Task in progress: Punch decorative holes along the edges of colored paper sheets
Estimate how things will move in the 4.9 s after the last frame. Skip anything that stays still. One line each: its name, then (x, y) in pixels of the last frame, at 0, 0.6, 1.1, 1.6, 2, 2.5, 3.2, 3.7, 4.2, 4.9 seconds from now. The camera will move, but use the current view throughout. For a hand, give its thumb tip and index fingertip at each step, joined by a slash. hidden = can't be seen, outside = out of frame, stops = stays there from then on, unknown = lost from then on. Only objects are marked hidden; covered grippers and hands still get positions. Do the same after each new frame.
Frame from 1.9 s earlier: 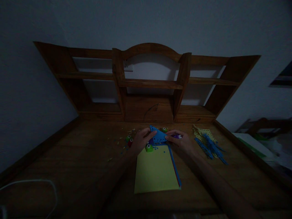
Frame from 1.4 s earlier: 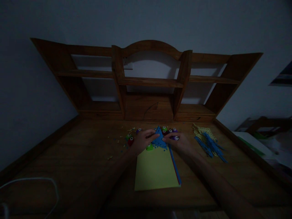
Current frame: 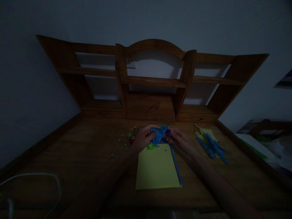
blue punched paper square: (159, 134) (160, 137) (162, 141) (162, 138) (162, 136) (156, 132) (155, 131) (158, 133) (158, 134) (156, 131)
purple craft punch: (168, 133) (171, 134) (174, 135) (177, 133) (177, 133) (173, 136) (170, 139) (166, 138) (165, 139) (171, 135)
left hand: (158, 133)/(159, 129) (161, 137)/(158, 137) (162, 141)/(160, 139) (161, 135)/(157, 134) (164, 137)/(160, 130) (162, 135)/(160, 136) (158, 132)/(156, 134) (159, 132)/(157, 136) stops
right hand: (172, 131)/(168, 132) (168, 136)/(166, 132) (167, 137)/(168, 134) (170, 134)/(172, 130) (170, 133)/(172, 131) (175, 129)/(170, 129) (168, 135)/(167, 133) (164, 143)/(165, 138) (163, 144)/(163, 140) (174, 133)/(169, 132)

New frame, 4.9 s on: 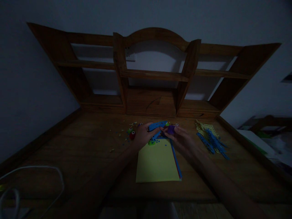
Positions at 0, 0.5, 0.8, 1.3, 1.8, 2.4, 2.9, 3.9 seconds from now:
blue punched paper square: (156, 126) (156, 127) (154, 121) (160, 124) (161, 126) (162, 128) (162, 129) (158, 125)
purple craft punch: (171, 130) (173, 127) (179, 122) (166, 131) (166, 131) (167, 132) (168, 133) (164, 134)
left hand: (160, 129)/(157, 130) (162, 134)/(160, 129) (158, 126)/(156, 126) (161, 128)/(160, 129) (161, 129)/(158, 131) (162, 131)/(161, 132) (162, 132)/(162, 134) (158, 127)/(156, 132)
right hand: (175, 128)/(170, 127) (178, 125)/(173, 126) (182, 122)/(175, 120) (164, 138)/(164, 131) (164, 138)/(164, 132) (165, 136)/(168, 137) (166, 136)/(169, 138) (162, 139)/(162, 137)

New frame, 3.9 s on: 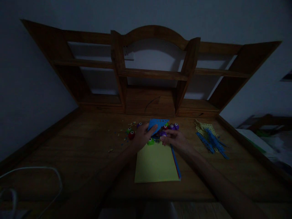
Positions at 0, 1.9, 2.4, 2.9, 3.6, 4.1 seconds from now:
purple craft punch: (163, 134) (174, 125) (176, 127) (175, 127) (171, 128) (172, 127)
left hand: (157, 126)/(155, 132) (158, 134)/(159, 125) unknown
right hand: (161, 139)/(161, 136) (176, 126)/(172, 120) (177, 129)/(172, 126) (178, 127)/(173, 124) (174, 128)/(168, 125) (174, 128)/(169, 124)

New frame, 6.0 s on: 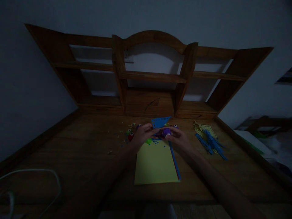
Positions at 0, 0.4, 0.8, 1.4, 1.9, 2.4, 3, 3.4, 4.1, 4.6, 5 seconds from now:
blue punched paper square: (160, 122) (158, 121) (164, 124) (165, 125) (163, 126) (160, 126) (160, 126) (161, 128) (163, 133) stops
purple craft punch: (167, 131) (166, 132) (164, 133) (163, 133) (164, 134) (164, 134) (164, 134) (163, 135) (163, 138) stops
left hand: (159, 130)/(157, 130) (157, 128)/(151, 121) (159, 131)/(158, 130) (159, 130)/(158, 130) (159, 131)/(158, 130) (160, 133)/(160, 126) (158, 130)/(156, 126) (159, 132)/(157, 125) (161, 133)/(160, 138) (159, 132)/(155, 140) (159, 131)/(156, 138)
right hand: (166, 137)/(164, 129) (163, 136)/(162, 130) (162, 139)/(162, 136) (161, 139)/(164, 137) (162, 139)/(162, 135) (162, 139)/(161, 133) (162, 139)/(161, 131) (161, 141)/(160, 135) (161, 142)/(160, 139) (160, 142)/(161, 142) (160, 142)/(160, 138)

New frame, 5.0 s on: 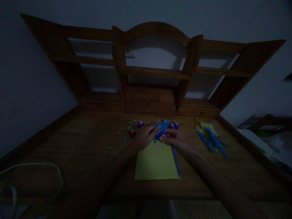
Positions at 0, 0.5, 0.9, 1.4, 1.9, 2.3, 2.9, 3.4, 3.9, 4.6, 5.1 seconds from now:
blue punched paper square: (162, 128) (162, 124) (162, 124) (151, 114) (157, 118) (154, 116) (156, 120) (159, 123) stops
purple craft punch: (163, 134) (164, 131) (164, 130) (172, 125) (177, 127) (180, 125) (177, 130) (176, 131) (177, 132) (179, 131) (180, 130)
left hand: (160, 128)/(157, 135) (161, 128)/(161, 129) (158, 126)/(157, 127) (150, 119)/(151, 121) (156, 122)/(154, 118) (153, 121)/(153, 119) (153, 121)/(152, 121) (156, 125)/(152, 125) (157, 127)/(152, 126) (160, 128)/(156, 122) (159, 127)/(155, 122)
right hand: (161, 139)/(161, 135) (163, 136)/(162, 130) (163, 134)/(164, 128) (171, 126)/(172, 122) (179, 124)/(176, 120) (182, 122)/(177, 121) (170, 130)/(170, 130) (171, 130)/(170, 129) (173, 124)/(175, 131) (170, 128)/(169, 129) (171, 128)/(169, 129)

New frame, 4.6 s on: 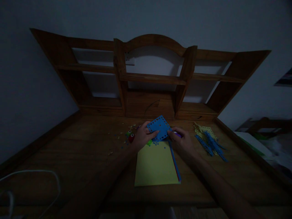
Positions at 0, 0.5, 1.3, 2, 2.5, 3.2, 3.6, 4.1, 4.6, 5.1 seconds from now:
blue punched paper square: (159, 129) (159, 129) (159, 129) (156, 128) (159, 130) (166, 131) (185, 133) (212, 135) stops
purple craft punch: (178, 134) (178, 134) (178, 134) (175, 137) (176, 135) (185, 129) hidden hidden hidden (173, 141)
right hand: (169, 132)/(168, 133) (170, 132)/(168, 133) (169, 132)/(168, 133) (170, 131)/(168, 130) (174, 128)/(172, 134) (177, 126)/(177, 130) unknown

